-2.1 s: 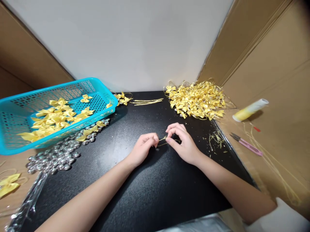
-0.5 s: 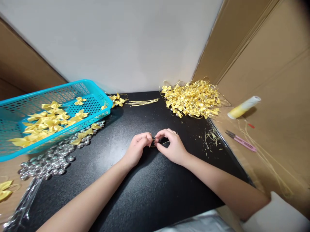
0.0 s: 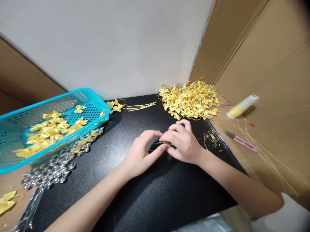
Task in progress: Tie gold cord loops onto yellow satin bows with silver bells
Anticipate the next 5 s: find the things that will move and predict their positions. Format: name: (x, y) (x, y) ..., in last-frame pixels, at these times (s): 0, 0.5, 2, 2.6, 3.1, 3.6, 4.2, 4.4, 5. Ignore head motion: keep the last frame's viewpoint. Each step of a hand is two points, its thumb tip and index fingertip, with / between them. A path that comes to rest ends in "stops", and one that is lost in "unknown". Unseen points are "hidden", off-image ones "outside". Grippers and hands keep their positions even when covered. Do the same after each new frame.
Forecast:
gold cord: (162, 143) (173, 141) (170, 141) (172, 141) (170, 140) (171, 141) (170, 141) (172, 141) (173, 141)
left hand: (164, 145)/(164, 139) (173, 137)/(171, 144) (172, 143)/(173, 144) (171, 143)/(171, 146) (169, 143)/(170, 146) (172, 143)/(172, 145) (170, 142)/(170, 146) (171, 143)/(174, 142) (172, 140)/(167, 149)
right hand: (167, 141)/(161, 143) (181, 141)/(180, 132) (175, 141)/(176, 145) (174, 142)/(175, 146) (175, 142)/(175, 146) (174, 141)/(175, 146) (174, 141)/(175, 146) (176, 139)/(176, 144) (172, 143)/(169, 141)

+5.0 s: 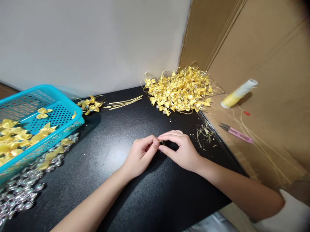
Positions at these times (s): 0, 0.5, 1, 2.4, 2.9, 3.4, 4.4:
gold cord: (162, 142) (161, 143) (167, 140) (204, 139) (204, 139) (205, 139) (207, 138)
pink thread snips: (237, 133) (237, 133) (237, 133) (289, 162) (309, 187) outside (224, 147)
left hand: (159, 142)/(156, 153) (156, 143)/(155, 154) (168, 142)/(166, 151) (207, 138)/(202, 144) (209, 139)/(200, 143) unknown
right hand: (160, 145)/(157, 144) (169, 137)/(170, 143) (175, 135)/(176, 141) (286, 162)/(277, 165) unknown

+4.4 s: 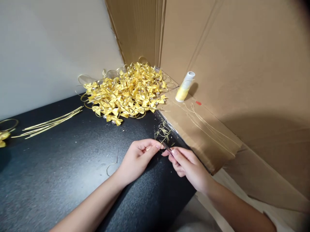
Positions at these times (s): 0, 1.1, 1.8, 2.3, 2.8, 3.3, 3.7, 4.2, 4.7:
gold cord: (160, 144) (120, 122) (80, 208) outside hidden hidden hidden hidden hidden
pink thread snips: (171, 152) (196, 140) (193, 153) stops
sewing needle with thread loop: (117, 155) hidden hidden (23, 150) outside (17, 156) (20, 156) (25, 159) (20, 157)
left hand: (162, 145)/(165, 150) (122, 123)/(127, 127) unknown
right hand: (171, 148)/(163, 157) (194, 140)/(193, 134) (82, 159)/(67, 172) outside unknown

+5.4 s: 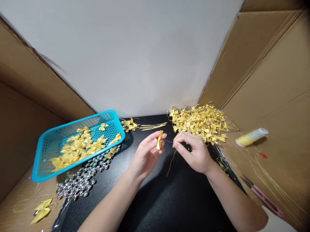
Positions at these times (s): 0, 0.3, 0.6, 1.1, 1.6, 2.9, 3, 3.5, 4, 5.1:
gold cord: (170, 164) (172, 167) (173, 169) (173, 168) (174, 168) (171, 165) (171, 166) (173, 139) (160, 160) (167, 161)
yellow satin bow: (159, 140) (160, 140) (163, 142) (165, 142) (167, 144) (166, 143) (167, 143) (163, 141) (151, 149) (151, 149)
sewing needle with thread loop: (169, 142) (171, 145) (171, 147) (172, 147) (172, 147) hidden hidden (243, 123) (172, 146) (171, 144)
left hand: (160, 139)/(160, 134) (160, 142)/(162, 134) (163, 145)/(165, 136) (166, 146)/(167, 140) (170, 148)/(172, 138) (171, 148)/(171, 134) (170, 147)/(170, 134) (162, 144)/(164, 137) (138, 156)/(138, 147) (170, 141)/(169, 137)
right hand: (174, 143)/(176, 151) (175, 148)/(181, 158) (174, 150)/(180, 160) (175, 150)/(179, 161) (176, 151)/(183, 161) (169, 141)/(166, 144) (169, 140)/(167, 145) (247, 120)/(241, 128) (171, 145)/(172, 145) (169, 145)/(170, 148)

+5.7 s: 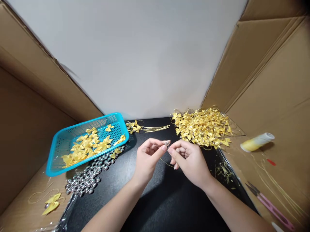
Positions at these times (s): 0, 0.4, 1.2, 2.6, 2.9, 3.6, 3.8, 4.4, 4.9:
gold cord: (167, 164) (167, 163) (167, 166) (147, 151) (147, 150) (155, 162) (159, 167) (175, 169) (183, 174)
yellow satin bow: (153, 150) (153, 150) (153, 150) (161, 159) (162, 160) (151, 165) (145, 169) (164, 160) (166, 165)
silver bell: (167, 144) (166, 143) (163, 151) (160, 157) (161, 157) (151, 162) (145, 165) (162, 162) (162, 164)
sewing needle with thread loop: (168, 148) (167, 148) (162, 149) (113, 134) (124, 133) (161, 152) (172, 157) (183, 180) (189, 168)
left hand: (167, 147)/(163, 146) (166, 146)/(162, 145) (163, 152)/(164, 153) (114, 134)/(112, 136) (124, 134)/(123, 137) (159, 161)/(161, 151) (163, 168)/(159, 158) (159, 164)/(159, 165) (164, 162)/(164, 163)
right hand: (167, 150)/(168, 154) (168, 149)/(169, 155) (161, 154)/(160, 150) (160, 160)/(159, 157) (161, 160)/(159, 154) unknown

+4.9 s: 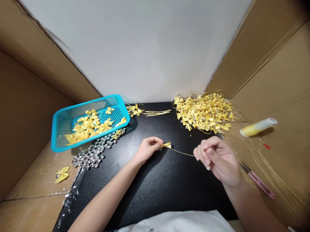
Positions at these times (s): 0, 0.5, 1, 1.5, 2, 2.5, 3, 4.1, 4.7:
gold cord: (182, 153) (182, 155) (178, 154) (178, 164) (177, 164) (173, 157) stops
yellow satin bow: (166, 146) (169, 153) (171, 149) (169, 151) (170, 150) (171, 153) stops
silver bell: (162, 145) (166, 152) (167, 148) stops
left hand: (164, 143)/(164, 144) (168, 160)/(165, 154) (169, 152)/(165, 153) (169, 155)/(169, 151) (169, 154)/(167, 154) (171, 156)/(169, 155) (170, 157)/(168, 156) (169, 156)/(168, 158) (168, 157)/(168, 159)
right hand: (207, 149)/(204, 150) (194, 145)/(191, 142) (179, 148)/(182, 156) (174, 152)/(173, 156) (175, 154)/(176, 160) (172, 159)/(178, 166) (171, 160)/(178, 167) stops

